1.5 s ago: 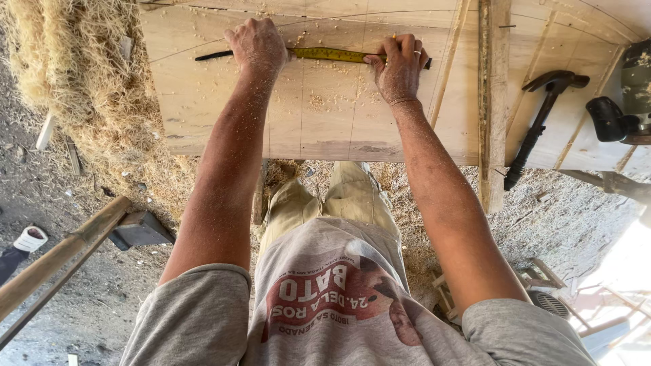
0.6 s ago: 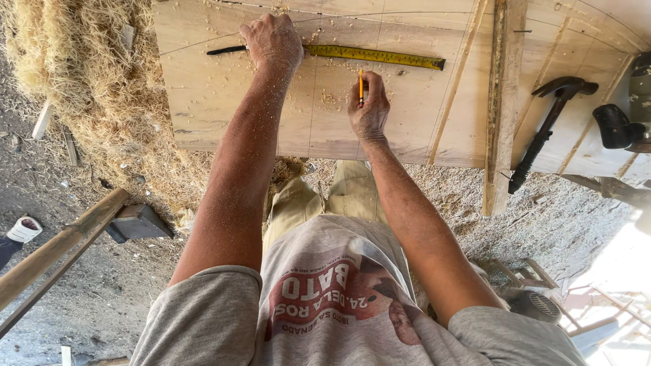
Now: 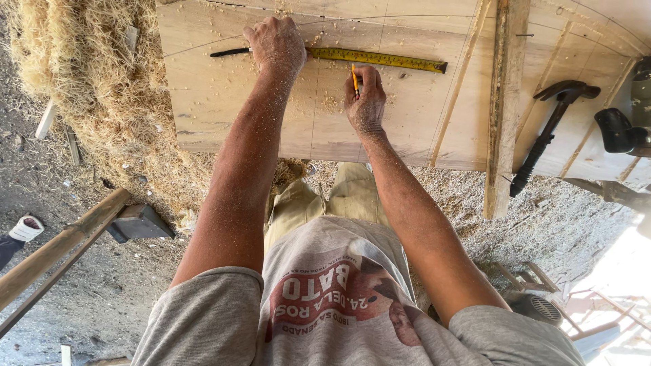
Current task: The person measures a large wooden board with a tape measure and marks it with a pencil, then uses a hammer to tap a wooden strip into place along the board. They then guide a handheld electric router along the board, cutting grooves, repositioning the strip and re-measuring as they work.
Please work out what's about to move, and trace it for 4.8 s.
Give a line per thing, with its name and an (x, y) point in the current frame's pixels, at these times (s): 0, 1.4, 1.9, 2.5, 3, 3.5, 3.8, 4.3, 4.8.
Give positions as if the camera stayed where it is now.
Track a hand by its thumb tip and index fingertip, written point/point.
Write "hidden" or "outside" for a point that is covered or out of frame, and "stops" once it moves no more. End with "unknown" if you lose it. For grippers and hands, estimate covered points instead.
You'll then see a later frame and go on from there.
teal and black tape measure: (315, 53) (315, 53) (316, 53) (309, 49) (259, 127) (339, 131) (445, 89) (399, 81) (420, 74)
left hand: (290, 37)/(284, 32) (297, 35)/(286, 28) (297, 33)/(290, 30) (314, 48)/(286, 42) (290, 106)/(264, 107) (334, 94)/(332, 99) (416, 127)/(421, 88) (255, 60)/(210, 62) (295, 115)/(260, 113)
right hand: (348, 73)/(354, 67) (342, 77)/(346, 70) (337, 65)/(345, 64) (380, 95)/(376, 100) (356, 122)/(354, 119) (329, 142)/(337, 111) (424, 90)/(434, 88) (387, 86)/(393, 81) (421, 67)/(435, 72)

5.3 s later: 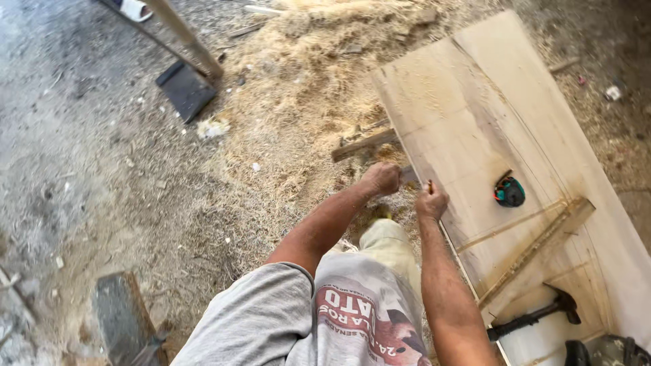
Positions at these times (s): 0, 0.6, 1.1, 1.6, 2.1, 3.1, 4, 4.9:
yellow pencil: (430, 187) (481, 242) stops
long wooden strip: (531, 254) (531, 254) (531, 254) (522, 255) (550, 225) (477, 131) (466, 138) (464, 140)
black claw hammer: (534, 317) (534, 317) (534, 317) (527, 315) (518, 302) (465, 197) (473, 192) (477, 185)
left hand: (401, 178)/(395, 184) (426, 220)/(423, 217) (459, 265)/(450, 247) (470, 334)/(447, 315) (464, 264)/(462, 240) (398, 184)/(396, 165) (384, 184)/(370, 165) (341, 213)/(318, 198)
right hand: (425, 179)/(427, 179) (470, 233)/(470, 230) (498, 259)/(517, 266) (499, 305)/(528, 321) (502, 284)/(513, 303) (453, 201)/(468, 202) (444, 169)/(457, 154) (384, 177)/(385, 169)

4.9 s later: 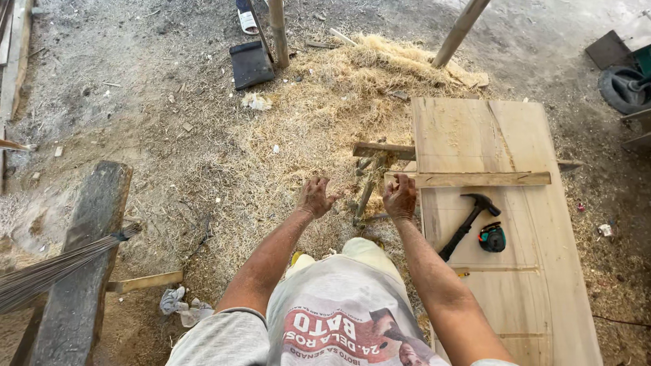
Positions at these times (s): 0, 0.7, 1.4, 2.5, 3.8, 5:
left hand: (342, 197)/(327, 177) (369, 185)/(361, 167) (380, 182)/(371, 169) (375, 187)/(362, 176) (355, 176)/(356, 139) (366, 156)/(371, 126)
right hand: (391, 182)/(396, 175) (406, 167)/(406, 167) (399, 175)/(406, 160) (385, 182)/(385, 176) (408, 180)/(405, 142) (401, 154)/(414, 130)

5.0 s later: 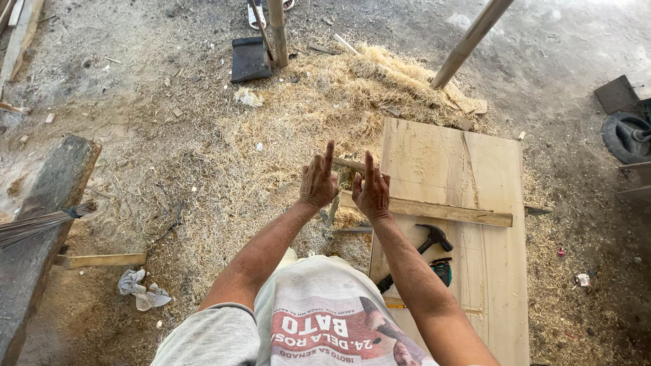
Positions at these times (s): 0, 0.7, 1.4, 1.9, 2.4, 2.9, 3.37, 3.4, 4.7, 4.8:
left hand: (326, 171)/(328, 143) (338, 171)/(330, 140) (352, 165)/(332, 132) (358, 197)/(360, 160) (360, 194)/(359, 160) (358, 193)/(353, 159) (360, 185)/(349, 151) (361, 183)/(348, 149) (364, 168)/(371, 145) (366, 171)/(374, 147)
right hand: (360, 174)/(371, 153) (368, 171)/(386, 154) (369, 175)/(392, 162) (364, 179)/(356, 159) (364, 175)/(360, 157) (364, 177)/(359, 158) (363, 176)/(364, 157) (364, 176)/(366, 157) (362, 155)/(368, 130) (363, 157)/(369, 132)

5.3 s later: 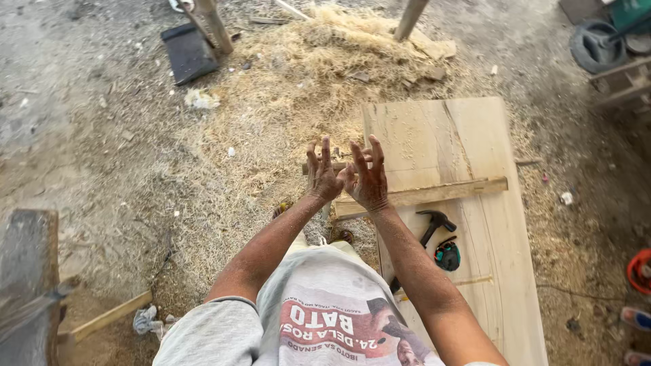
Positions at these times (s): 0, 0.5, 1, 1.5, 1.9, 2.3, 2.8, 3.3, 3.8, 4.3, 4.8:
black claw hammer: (423, 240) (423, 240) (423, 240) (423, 240) (423, 240) (416, 241) (407, 247) (393, 250) stops
left hand: (346, 169)/(324, 136) (351, 168)/(331, 134) (355, 166)/(351, 131) (349, 205)/(347, 170) (355, 226)/(349, 190) (353, 219)/(347, 197) (358, 215)/(351, 193) (363, 214)/(357, 194) stops
right hand: (352, 164)/(355, 144) (359, 169)/(363, 149) (361, 167)/(370, 147) (374, 199)/(379, 192) (388, 228)/(404, 221) (396, 247)/(417, 247) (392, 249)/(399, 257) (379, 252)/(384, 260) stops

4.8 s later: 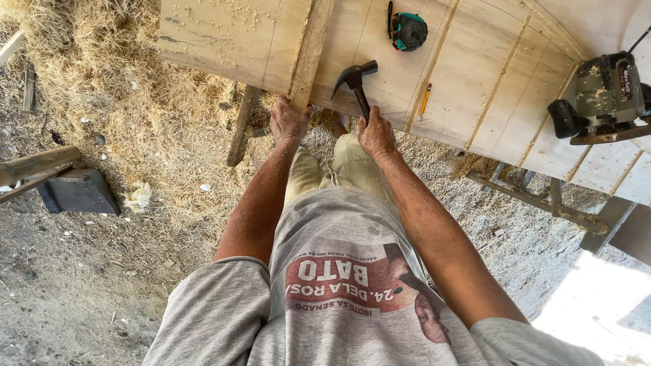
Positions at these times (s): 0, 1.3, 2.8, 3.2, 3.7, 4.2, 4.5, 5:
long wooden strip: (315, 28) (317, 22) (316, 30) (316, 28) (317, 28) (318, 28) (320, 22) (329, 4)
black claw hammer: (363, 103) (362, 103) (362, 103) (363, 103) (362, 102) (374, 87) (390, 25) outside
left hand: (312, 108)/(289, 102) (312, 110)/(287, 103) (316, 107)/(290, 102) (314, 108)/(290, 103) (317, 107)/(281, 103) (326, 59)/outside (328, 61)/outside (326, 58)/outside
right hand: (360, 114)/(370, 108) (359, 115)/(369, 110) (359, 116)/(370, 113) (359, 116)/(370, 113) (360, 116)/(370, 112) (365, 95)/(377, 94) (387, 30)/(387, 44) outside

